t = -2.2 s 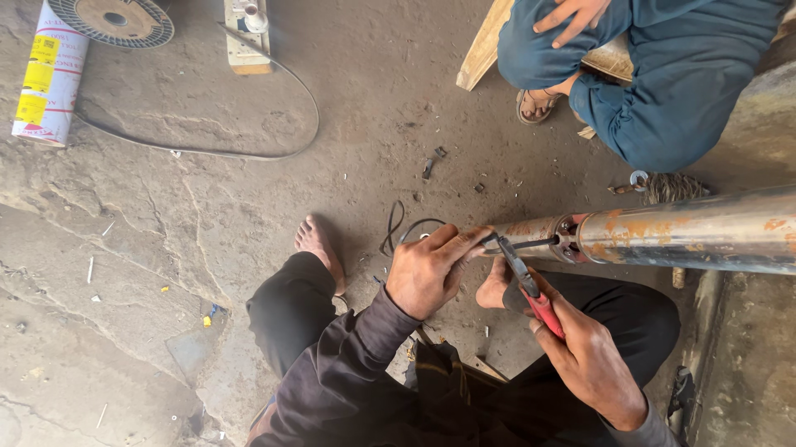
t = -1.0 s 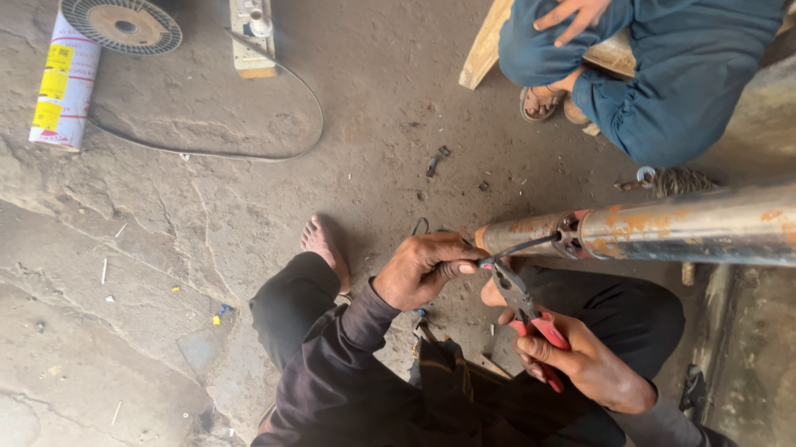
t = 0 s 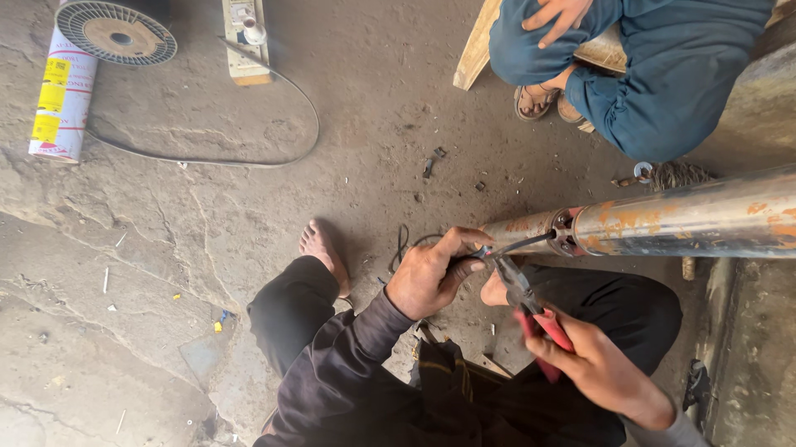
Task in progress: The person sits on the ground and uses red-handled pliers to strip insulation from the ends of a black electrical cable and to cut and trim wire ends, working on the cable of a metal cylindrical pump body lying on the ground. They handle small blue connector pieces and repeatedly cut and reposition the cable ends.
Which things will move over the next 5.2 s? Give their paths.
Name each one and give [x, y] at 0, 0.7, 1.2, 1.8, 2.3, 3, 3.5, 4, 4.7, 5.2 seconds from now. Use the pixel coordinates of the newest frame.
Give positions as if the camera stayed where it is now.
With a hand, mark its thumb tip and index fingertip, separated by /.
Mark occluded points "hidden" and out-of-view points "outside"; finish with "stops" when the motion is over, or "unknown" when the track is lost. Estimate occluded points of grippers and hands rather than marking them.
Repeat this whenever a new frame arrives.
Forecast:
red-handled pliers: [532, 310] [530, 293] [512, 317] [512, 318] [514, 321] [501, 325] [522, 293] [519, 288] [517, 293] [491, 299]
black electrical cable: [473, 255] [472, 252] [455, 247] [454, 245] [452, 245] [456, 246] [461, 246] [463, 249] [460, 249] [446, 253]
left hand: [480, 267]/[481, 239] [481, 263]/[483, 238] [467, 252]/[470, 233] [468, 251]/[473, 235] [464, 250]/[467, 233] [468, 252]/[476, 232] [475, 252]/[475, 227] [476, 259]/[479, 234] [476, 244]/[487, 241] [451, 222]/[465, 228]
right hand: [524, 339]/[521, 317] [530, 311]/[538, 262] [507, 341]/[496, 323] [511, 344]/[498, 325] [517, 339]/[492, 318] [512, 349]/[493, 337] [517, 323]/[520, 285] [513, 314]/[518, 272] [506, 311]/[518, 283] [480, 328]/[487, 325]

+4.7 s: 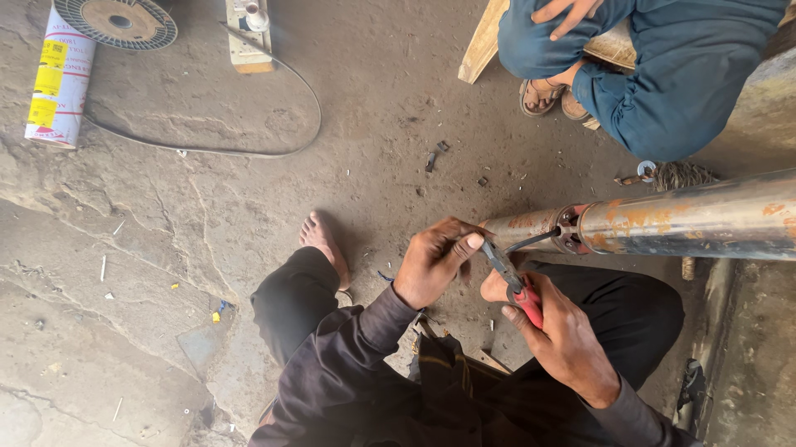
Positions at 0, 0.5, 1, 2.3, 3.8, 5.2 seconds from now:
red-handled pliers: [519, 289] [492, 295] [480, 307] [477, 278] [457, 273] [449, 277]
black electrical cable: [463, 245] [448, 249] [455, 237] [448, 225] [444, 236] [432, 224]
left hand: [479, 239]/[490, 237] [455, 216]/[468, 223] [455, 220]/[468, 225] [464, 212]/[464, 223] [460, 190]/[466, 189] [434, 164]/[447, 178]
right hand: [508, 308]/[520, 279] [480, 324]/[487, 321] [481, 327]/[464, 322] [464, 308]/[464, 296] [444, 296]/[443, 272] [436, 304]/[433, 273]

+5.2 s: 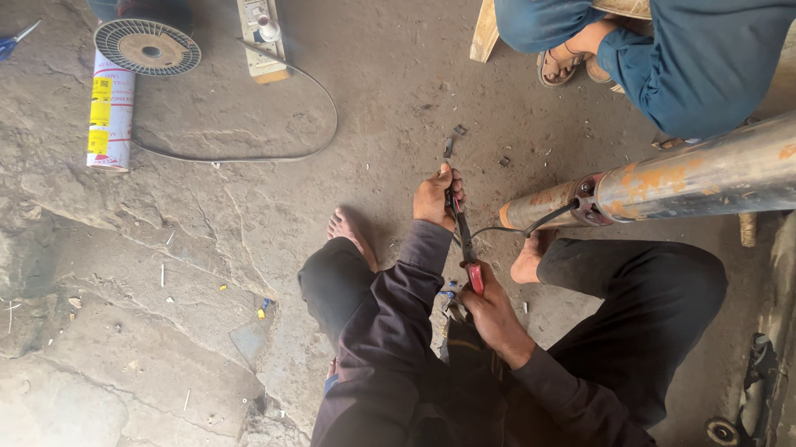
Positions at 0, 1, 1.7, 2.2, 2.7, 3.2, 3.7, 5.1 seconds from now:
red-handled pliers: [471, 261] [519, 277] [489, 280] [479, 287] [484, 275] [496, 303] [558, 220] [526, 181]
black electrical cable: [450, 209] [477, 195] [458, 203] [453, 205] [462, 212] [463, 214] [480, 229] [475, 216]
left hand: [447, 149]/[461, 162] [478, 150]/[502, 162] [456, 146]/[472, 154] [441, 146]/[456, 150] [464, 168]/[456, 160] [465, 188]/[476, 178] [497, 222]/[501, 216] [477, 215]/[482, 206]
right hand: [460, 288]/[456, 258] [503, 308]/[496, 276] [481, 314]/[476, 287] [472, 324]/[468, 310] [468, 310]/[468, 281] [504, 355]/[493, 343] [536, 255]/[530, 243] [512, 213]/[508, 188]

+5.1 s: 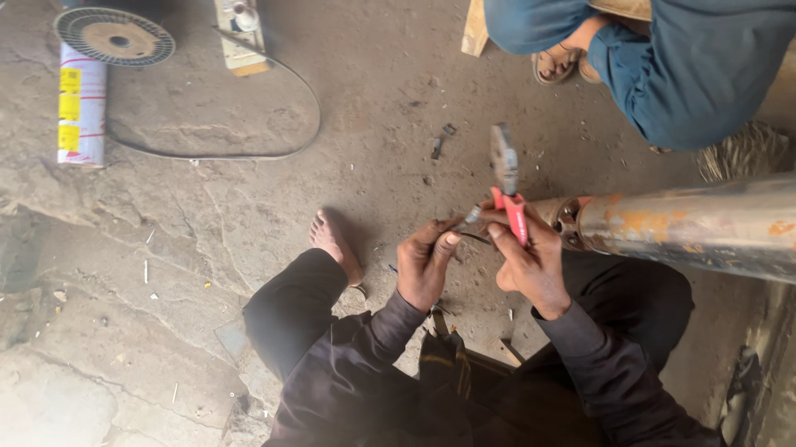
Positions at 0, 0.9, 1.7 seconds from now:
red-handled pliers: [510, 196] [509, 217] [492, 206]
black electrical cable: [455, 231] [432, 211] [437, 216]
left hand: [457, 232]/[463, 220] [441, 214]/[445, 196] [450, 212]/[455, 201]
right hand: [494, 229]/[491, 203] [491, 242]/[494, 213] [478, 247]/[479, 233]

